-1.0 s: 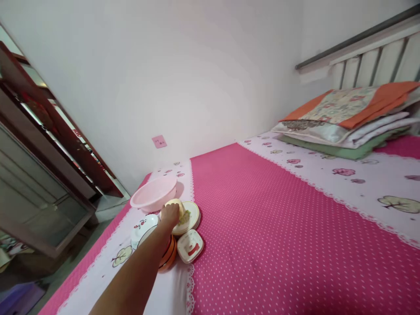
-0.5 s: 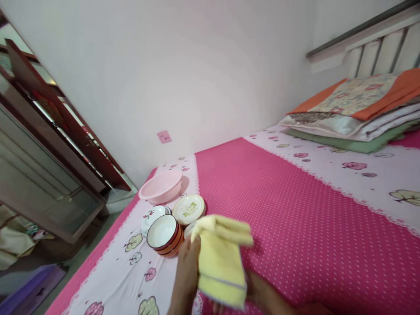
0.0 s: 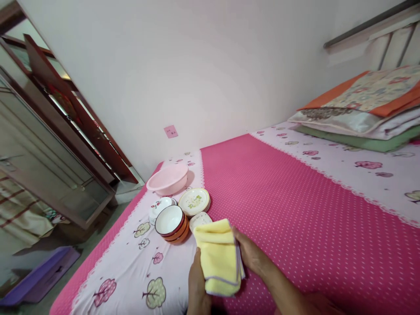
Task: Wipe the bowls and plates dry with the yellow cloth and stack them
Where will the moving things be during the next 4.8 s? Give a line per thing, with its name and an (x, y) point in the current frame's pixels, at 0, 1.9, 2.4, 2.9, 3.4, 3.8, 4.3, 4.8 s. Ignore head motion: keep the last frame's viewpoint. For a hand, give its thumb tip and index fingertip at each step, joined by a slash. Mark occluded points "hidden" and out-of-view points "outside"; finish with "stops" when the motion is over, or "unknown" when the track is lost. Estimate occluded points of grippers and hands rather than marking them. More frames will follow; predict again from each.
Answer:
yellow cloth with purple trim: (219, 256) (234, 249) stops
right hand: (230, 229)/(214, 236) (236, 224)/(235, 226) (235, 223)/(233, 224) (234, 224)/(233, 227) (234, 225)/(233, 229) (234, 226)/(233, 229) (234, 221)/(232, 229) (232, 222)/(230, 226)

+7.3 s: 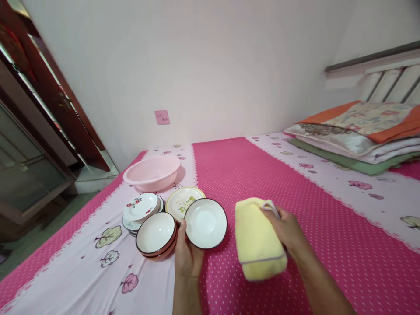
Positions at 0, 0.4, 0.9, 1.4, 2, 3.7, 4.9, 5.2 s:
yellow cloth with purple trim: (259, 239) (267, 213) (215, 219) (246, 234) (243, 250) (252, 247) (238, 250) (252, 231)
red floral bowl with white inside: (205, 224) (214, 220) (231, 211) (223, 222) (221, 231) (224, 230) (226, 223) (229, 221)
left hand: (184, 218)/(187, 208) (195, 216)/(196, 206) (207, 218)/(209, 207) (219, 225)/(214, 210) (212, 229)/(212, 206) (219, 236)/(221, 214) (213, 225)/(222, 218) (228, 231)/(225, 212)
right hand: (261, 205)/(260, 208) (286, 195)/(284, 209) (219, 223)/(209, 220) (232, 211)/(226, 214) (223, 245)/(220, 233) (225, 240)/(225, 237) (227, 246)/(223, 243) (228, 231)/(223, 238)

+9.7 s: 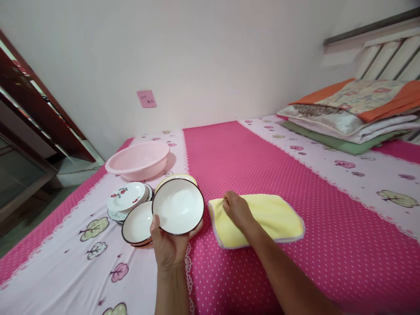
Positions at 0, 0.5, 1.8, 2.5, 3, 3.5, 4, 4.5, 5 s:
yellow cloth with purple trim: (259, 220) (247, 218) (249, 215) (258, 217) (264, 221) (253, 231) (254, 231) (253, 227) (259, 226)
right hand: (227, 201)/(223, 202) (255, 195)/(252, 197) (291, 214)/(301, 223) (297, 212)/(300, 203) (241, 250)/(233, 253) (275, 196)/(275, 199) (267, 198)/(272, 197) (257, 221)/(253, 208) (236, 226)/(234, 211)

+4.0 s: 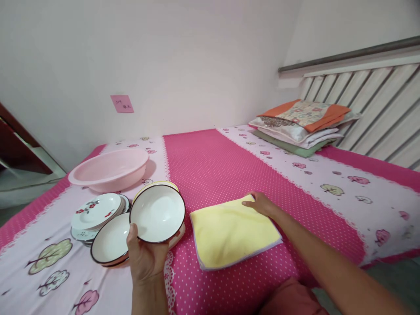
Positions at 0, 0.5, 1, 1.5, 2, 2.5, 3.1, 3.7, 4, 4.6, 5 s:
yellow cloth with purple trim: (234, 232) (232, 228) (237, 226) (234, 226) (222, 230) (222, 211) (233, 194) (218, 209) (210, 216) (214, 223) (214, 204)
red floral bowl with white inside: (157, 214) (159, 212) (161, 213) (164, 210) (163, 210) (171, 209) (200, 217) (205, 234) (207, 237) (195, 218) (205, 221)
left hand: (132, 223)/(139, 207) (135, 222)/(140, 207) (138, 222)/(145, 207) (141, 219)/(149, 205) (139, 221)/(147, 206) (152, 216)/(156, 205) (204, 224)/(190, 209) (210, 232)/(203, 211) (212, 234)/(211, 215) (193, 221)/(182, 207) (208, 222)/(198, 202)
right hand: (243, 199)/(247, 198) (235, 221)/(232, 209) (217, 229)/(215, 214) (259, 211)/(260, 209) (230, 206)/(230, 202) (225, 202)/(225, 200) (235, 193)/(234, 188) (219, 227)/(197, 205) (212, 229)/(197, 216) (207, 207)/(203, 197) (214, 209)/(204, 195)

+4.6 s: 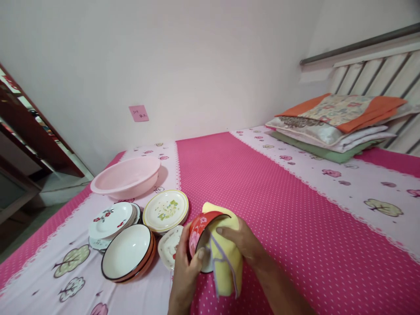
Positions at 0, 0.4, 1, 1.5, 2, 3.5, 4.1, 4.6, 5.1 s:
yellow cloth with purple trim: (224, 249) (225, 225) (217, 255) (221, 232) (218, 264) (234, 244) (223, 238) (224, 252) (230, 238)
red floral bowl with white inside: (204, 237) (215, 244) (197, 234) (205, 246) (199, 235) (208, 239) (201, 253) (198, 244) (209, 231)
left hand: (202, 243)/(191, 222) (218, 247)/(208, 219) (194, 239)/(179, 218) (207, 246)/(200, 220) (192, 235)/(180, 213) (206, 229)/(200, 219) (210, 246)/(205, 220) (198, 242)/(177, 212) (209, 237)/(199, 217)
right hand: (217, 229)/(213, 213) (225, 231)/(214, 213) (210, 229)/(207, 218) (214, 237)/(207, 215) (210, 234)/(205, 226) (212, 264)/(197, 259) (230, 268)/(195, 232) (214, 240)/(206, 210) (224, 221)/(222, 204)

